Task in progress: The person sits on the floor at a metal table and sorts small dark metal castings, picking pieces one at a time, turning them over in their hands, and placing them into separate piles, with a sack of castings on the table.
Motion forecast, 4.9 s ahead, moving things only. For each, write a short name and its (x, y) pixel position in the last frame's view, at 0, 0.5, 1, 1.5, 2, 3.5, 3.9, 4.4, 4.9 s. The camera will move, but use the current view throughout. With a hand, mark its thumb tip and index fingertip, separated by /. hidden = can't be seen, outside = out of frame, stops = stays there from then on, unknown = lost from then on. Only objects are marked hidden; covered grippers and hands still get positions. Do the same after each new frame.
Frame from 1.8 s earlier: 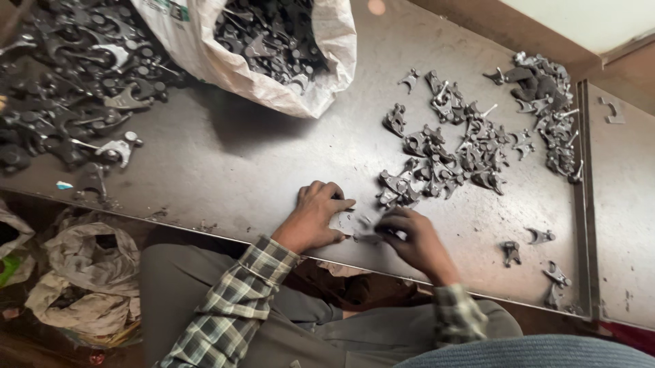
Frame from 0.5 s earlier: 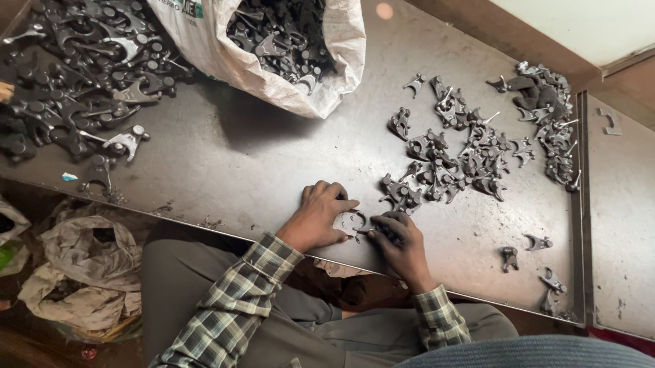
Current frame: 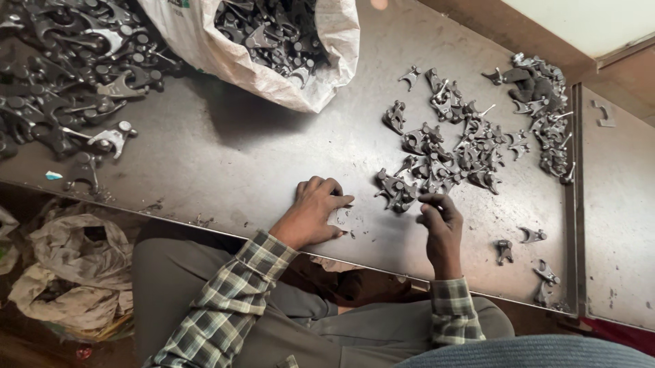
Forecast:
small forked metal casting: (402, 199) (408, 199) (368, 221) (359, 218) hidden hidden hidden hidden hidden
small forked metal casting: hidden hidden (405, 199) (405, 199) (401, 198) (368, 216) hidden hidden hidden
small forked metal casting: (386, 183) (386, 183) (386, 183) (386, 183) (386, 183) (386, 183) (386, 183) (388, 177) (364, 244)
right hand: (414, 204)/(414, 196) (418, 201)/(425, 191) (370, 231)/(375, 213) (368, 226)/(370, 209) (410, 206)/(414, 201) (375, 224)/(378, 208) (403, 187)/(413, 184) (379, 180)/(381, 168) (380, 237)/(382, 227)

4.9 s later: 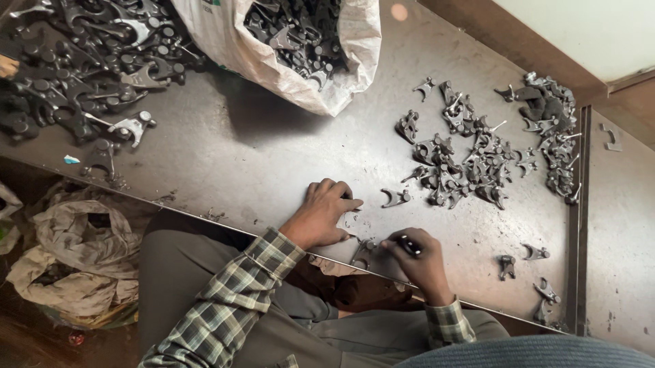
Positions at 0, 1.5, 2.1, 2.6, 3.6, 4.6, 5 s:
small forked metal casting: (395, 198) (395, 198) (385, 218) (367, 224) (366, 222) hidden hidden
handful of dark metal castings: (409, 245) (426, 220) (404, 228) (388, 231) (400, 229) (482, 248) (561, 177)
right hand: (386, 244)/(388, 234) (424, 212)/(424, 204) (386, 224)/(390, 208) (371, 230)/(374, 214) (380, 227)/(381, 221) (503, 247)/(490, 228) (554, 167)/(578, 139)

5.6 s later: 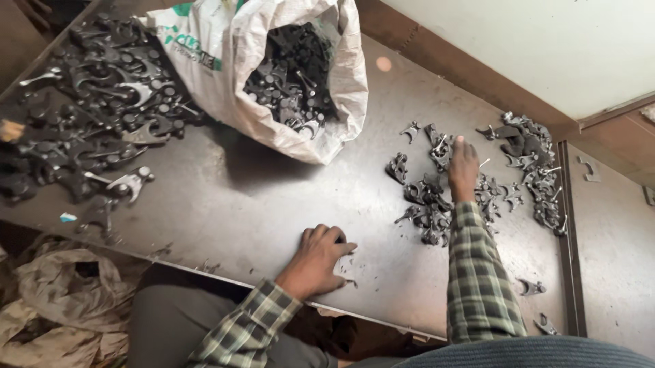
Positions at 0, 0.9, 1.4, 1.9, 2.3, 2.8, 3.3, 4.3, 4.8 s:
small forked metal casting: hidden hidden (404, 286) (404, 286) (404, 286) (404, 286) (404, 286) (377, 308) (363, 290)
left hand: (343, 283)/(354, 248) (340, 287)/(352, 252) (381, 335)/(390, 295) outside outside outside outside outside (332, 307)/(339, 262)
right hand: (460, 130)/(455, 133) (344, 201)/(354, 173) (396, 298)/(417, 268) (412, 304)/(430, 285) (413, 308)/(434, 288) (418, 305)/(443, 283) (430, 306)/(455, 285) (382, 328)/(389, 317) (376, 308)/(382, 289)

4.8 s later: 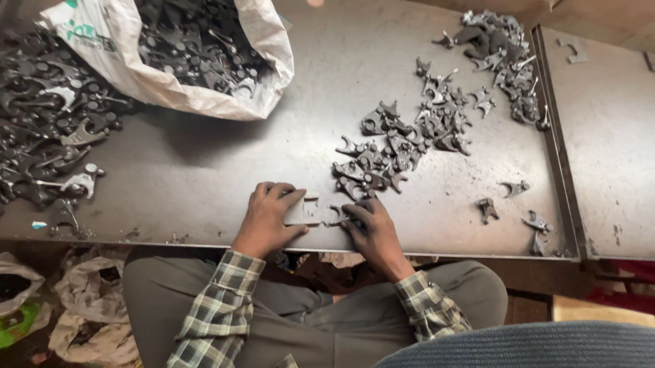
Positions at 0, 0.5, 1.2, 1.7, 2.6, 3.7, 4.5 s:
small forked metal casting: hidden hidden (366, 185) (352, 204) (326, 206) hidden hidden
small forked metal casting: hidden hidden hidden hidden (346, 178) (350, 191) (333, 206)
right hand: (345, 223)/(347, 206) (332, 211)/(329, 195) (366, 197)/(375, 182) (356, 202)/(360, 189) (333, 213)/(332, 197) (344, 195)/(350, 180) (343, 217)/(344, 197)

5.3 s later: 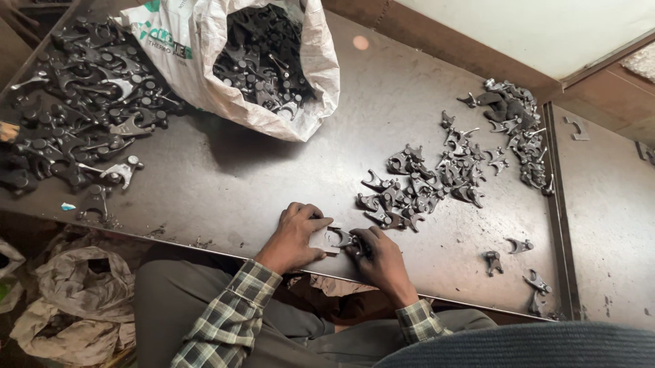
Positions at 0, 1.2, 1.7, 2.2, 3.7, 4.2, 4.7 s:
small forked metal casting: (380, 218) (366, 236) (342, 241) hidden hidden hidden hidden
small forked metal casting: (367, 202) (367, 202) (367, 202) (367, 202) (357, 242) (343, 241) hidden
right hand: (351, 249)/(356, 232) (368, 243)/(374, 231) (352, 250)/(353, 235) (366, 171)/(372, 143) (359, 251)/(364, 233) (349, 249)/(352, 233) (399, 232)/(400, 216)

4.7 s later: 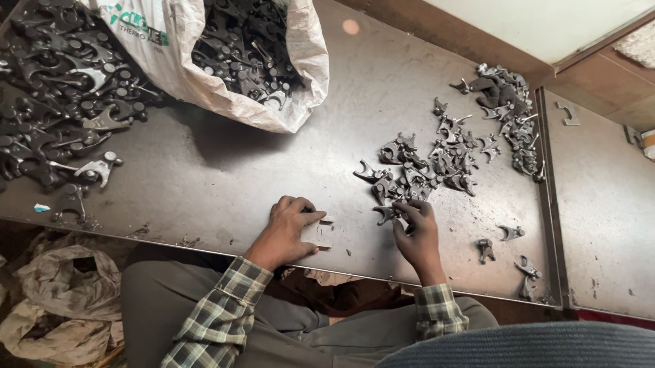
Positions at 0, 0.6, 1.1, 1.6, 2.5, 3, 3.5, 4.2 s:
small forked metal casting: (387, 214) (345, 234) (386, 220) hidden hidden hidden hidden hidden
small forked metal casting: (382, 190) (382, 190) (382, 190) (378, 194) (371, 215) (368, 212) (369, 206) (352, 230)
right hand: (393, 222)/(394, 206) (346, 243)/(350, 226) (378, 230)/(378, 206) (371, 196)/(371, 188) (366, 226)/(376, 213) (385, 219)/(381, 208) (357, 213)/(373, 194) (356, 226)/(359, 218)

